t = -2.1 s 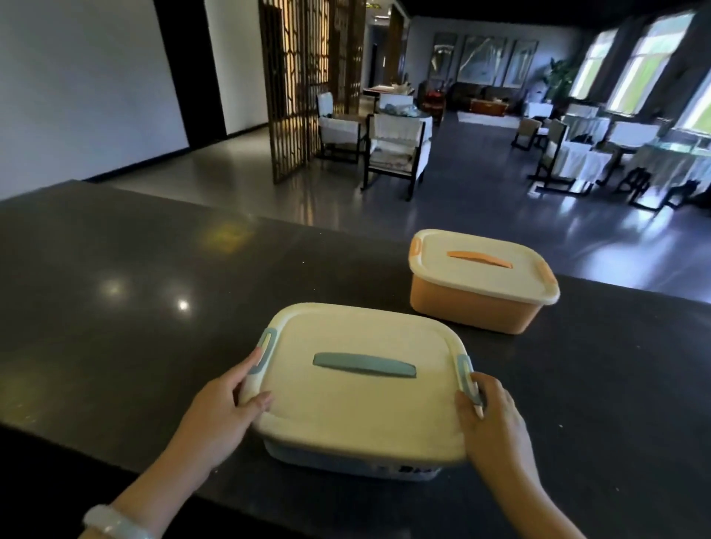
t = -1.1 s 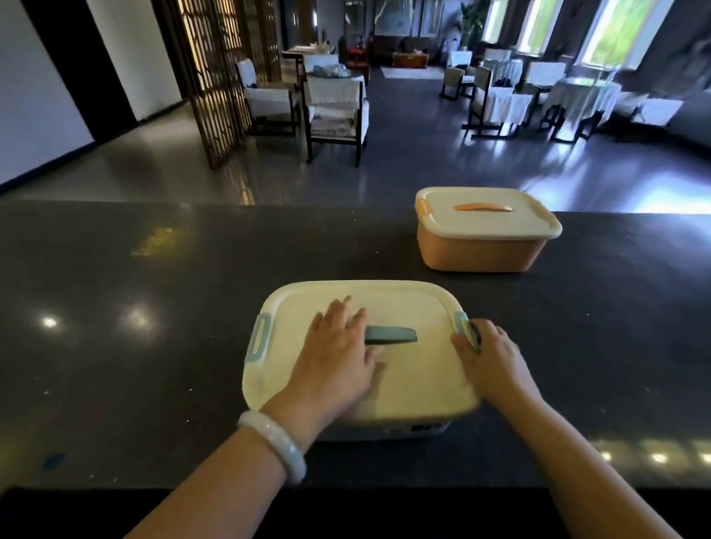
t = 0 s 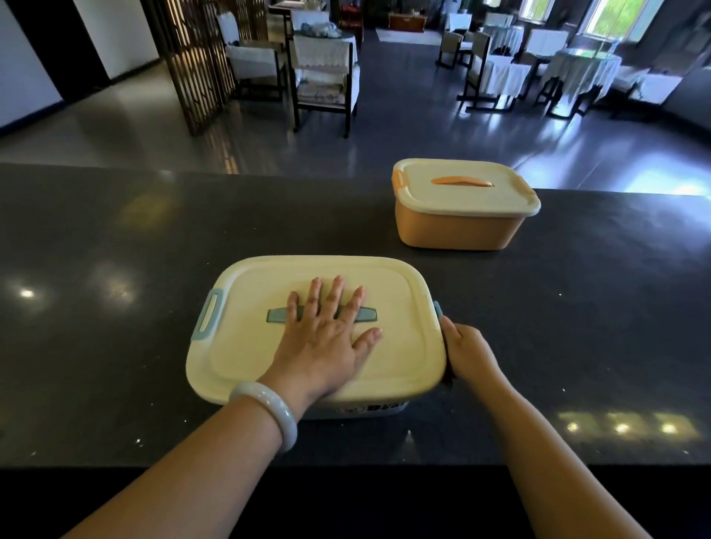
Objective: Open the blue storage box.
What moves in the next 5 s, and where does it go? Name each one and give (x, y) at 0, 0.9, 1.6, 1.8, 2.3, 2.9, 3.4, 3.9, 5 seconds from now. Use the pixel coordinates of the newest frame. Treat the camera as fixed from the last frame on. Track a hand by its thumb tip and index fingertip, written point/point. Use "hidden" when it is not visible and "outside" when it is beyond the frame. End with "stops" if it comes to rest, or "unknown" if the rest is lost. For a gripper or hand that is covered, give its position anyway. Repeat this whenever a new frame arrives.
cream lid with blue handle: (318, 328) (318, 328) (318, 328) (318, 328) (318, 328) (318, 328) (328, 329) (446, 297) (525, 379)
left hand: (379, 326)/(364, 281) (248, 314)/(199, 287) (222, 311)/(199, 319) (217, 309)/(205, 331) (200, 309)/(207, 323) (225, 327)/(201, 304) (230, 324)/(202, 300) (369, 293)/(325, 248) (502, 377)/(464, 330)
right hand: (439, 316)/(431, 350) (352, 311)/(365, 276) (260, 310)/(268, 272) (259, 310)/(268, 271) (260, 311)/(268, 272) (271, 310)/(277, 271) (398, 308)/(421, 274) (536, 287)/(550, 257) (615, 369)/(634, 348)

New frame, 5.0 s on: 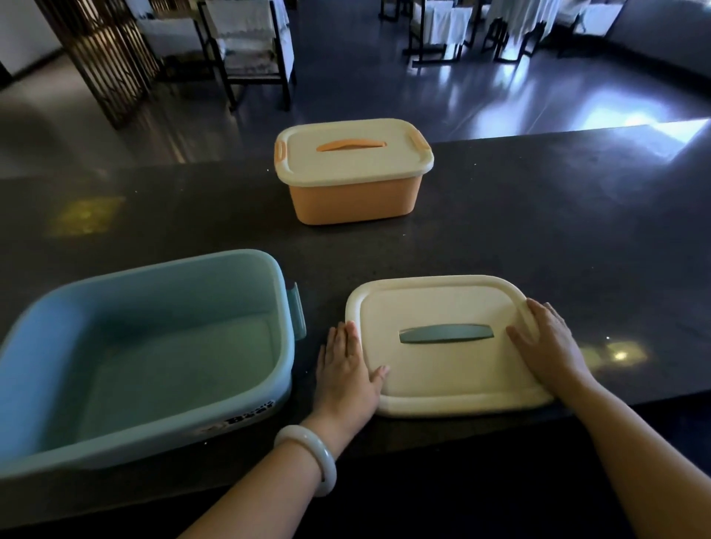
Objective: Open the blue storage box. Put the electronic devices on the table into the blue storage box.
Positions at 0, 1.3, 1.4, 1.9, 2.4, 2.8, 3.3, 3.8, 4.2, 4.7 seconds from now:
cream lid with blue handle: (447, 345) (455, 306) (455, 306) (455, 306) hidden hidden hidden hidden hidden hidden
blue storage box: (150, 361) (113, 374) (92, 390) (12, 430) outside outside outside outside stops
left hand: (385, 358)/(347, 313) outside outside outside outside outside outside outside unknown
right hand: (509, 328)/(530, 301) (187, 310)/(195, 268) (159, 313)/(163, 272) (55, 310)/(104, 277) outside outside outside outside outside outside

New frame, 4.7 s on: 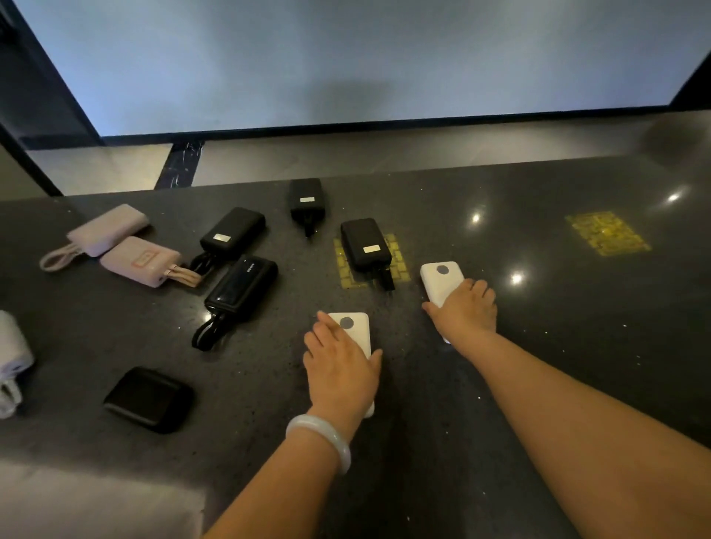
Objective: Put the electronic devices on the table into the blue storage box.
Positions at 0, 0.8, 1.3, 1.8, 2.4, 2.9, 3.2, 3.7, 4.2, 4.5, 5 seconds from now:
white power bank with round display: (448, 298) (545, 343) outside outside outside outside outside outside hidden hidden hidden
white power bank with round display: (351, 362) (414, 395) outside outside outside outside outside outside outside outside outside
left hand: (382, 347)/(317, 306) (443, 397)/(404, 318) outside outside outside outside outside outside outside outside outside
right hand: (423, 302)/(473, 279) (507, 343)/(562, 302) outside outside outside outside outside outside outside outside outside

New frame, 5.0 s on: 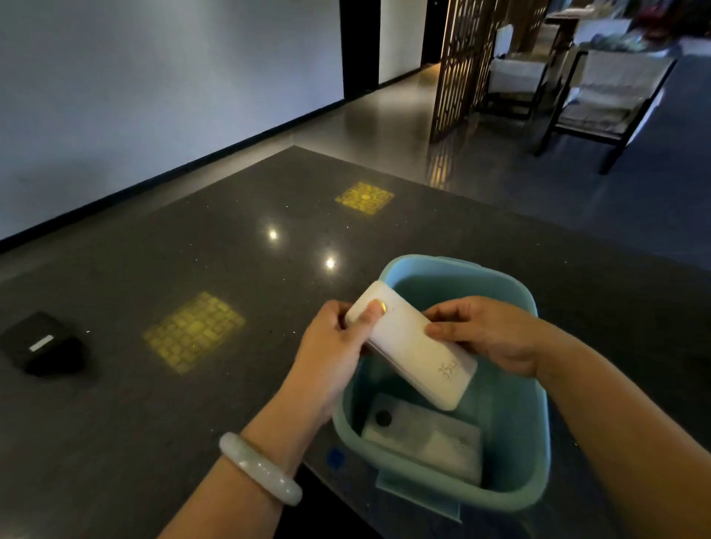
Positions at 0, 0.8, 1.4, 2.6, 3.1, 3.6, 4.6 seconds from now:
white power bank with round display: (412, 345) (426, 423) stops
left hand: (375, 305)/(367, 307) (359, 333)/(362, 324) (359, 334)/(363, 329) (358, 334)/(364, 328) (361, 333)/(366, 330) (191, 400)/(195, 380) outside
right hand: (429, 332)/(414, 328) (424, 405)/(420, 396) (421, 410)/(410, 398) (421, 416)/(408, 404) (418, 410)/(409, 399) (246, 340)/(242, 337) outside/(32, 308)

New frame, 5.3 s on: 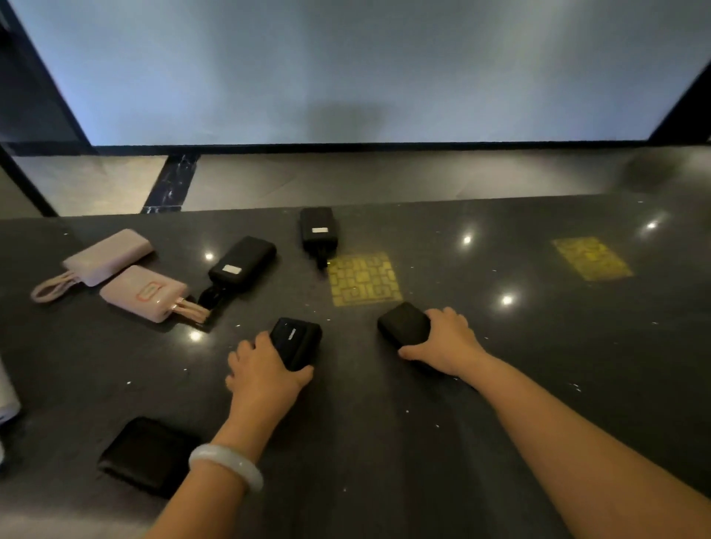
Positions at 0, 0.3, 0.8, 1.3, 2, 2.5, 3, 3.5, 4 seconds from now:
black power bank with white sticker: (411, 330) (565, 373) outside outside outside outside outside outside outside
glossy black power bank with strap: (289, 349) (460, 382) outside outside outside outside outside outside hidden
left hand: (310, 367)/(267, 330) (452, 390)/(404, 335) outside outside outside outside outside outside outside
right hand: (396, 347)/(426, 310) (551, 402)/(575, 345) outside outside outside outside outside outside outside

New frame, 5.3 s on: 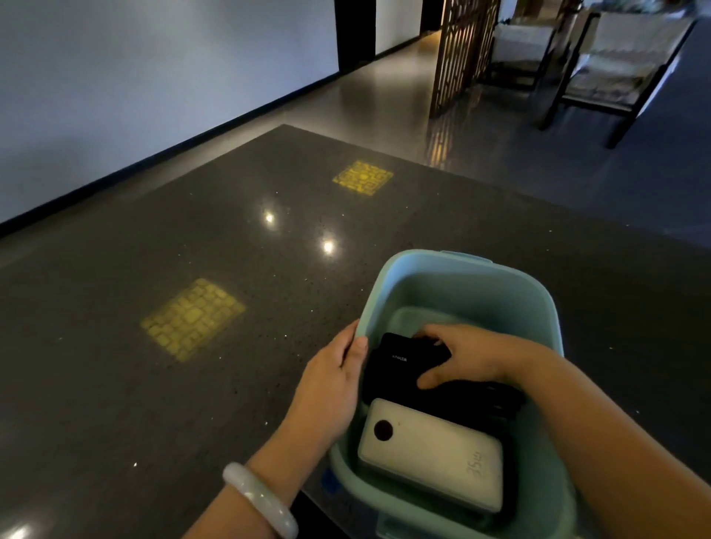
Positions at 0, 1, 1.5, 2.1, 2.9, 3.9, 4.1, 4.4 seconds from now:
glossy black power bank with strap: (417, 369) (412, 375) (412, 374) (411, 378) (407, 384) hidden hidden hidden
left hand: (363, 332)/(366, 312) (361, 332)/(371, 315) (361, 332)/(371, 313) (363, 332)/(371, 318) (314, 348)/(322, 343) outside outside outside
right hand: (419, 384)/(409, 343) (409, 374)/(399, 346) (408, 373)/(403, 360) (408, 376)/(400, 363) (382, 297)/(373, 272) outside outside outside

